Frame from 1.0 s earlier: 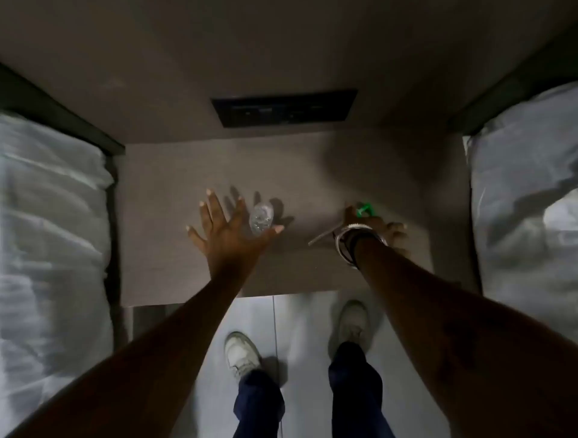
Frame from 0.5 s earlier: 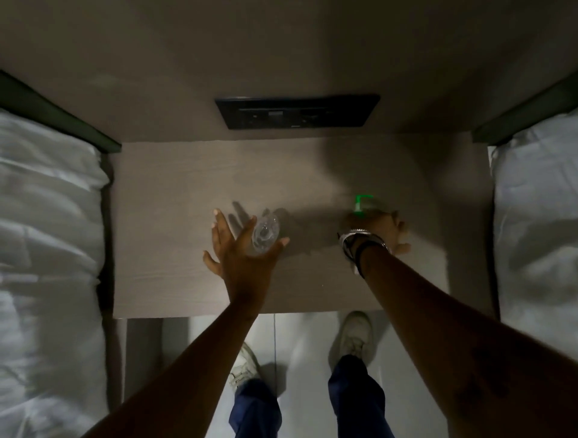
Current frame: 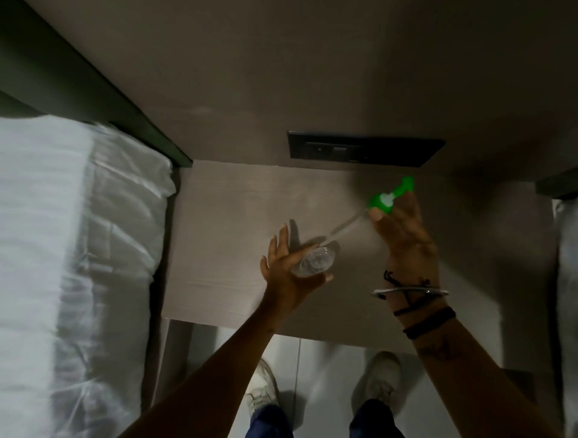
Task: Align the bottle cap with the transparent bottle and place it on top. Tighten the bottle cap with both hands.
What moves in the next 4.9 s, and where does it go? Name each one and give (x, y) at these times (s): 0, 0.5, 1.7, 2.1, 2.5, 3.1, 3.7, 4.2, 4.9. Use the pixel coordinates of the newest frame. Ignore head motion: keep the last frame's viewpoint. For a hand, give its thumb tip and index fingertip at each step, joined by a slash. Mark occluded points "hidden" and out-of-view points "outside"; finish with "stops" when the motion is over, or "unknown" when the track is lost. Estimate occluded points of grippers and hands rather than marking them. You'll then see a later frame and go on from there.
green pump bottle cap: (387, 199) (324, 248) (313, 254) (314, 251) (322, 253) (320, 255) (311, 251) (318, 250) (325, 249)
small transparent bottle: (316, 261) (309, 264) (306, 264) (306, 264) (306, 264) (307, 261) (303, 259) (308, 258) (315, 254)
left hand: (330, 275)/(314, 240) (331, 269)/(312, 240) (325, 266)/(310, 243) (329, 265)/(313, 244) (328, 265)/(312, 232) (327, 269)/(316, 240) (324, 268)/(310, 249) (325, 268)/(314, 250) (332, 274)/(338, 245)
right hand: (367, 213)/(379, 198) (317, 263)/(327, 240) (300, 271)/(310, 234) (308, 262)/(309, 236) (317, 261)/(324, 246) (308, 266)/(314, 228) (305, 261)/(315, 242) (317, 260)/(316, 243) (327, 255)/(325, 242)

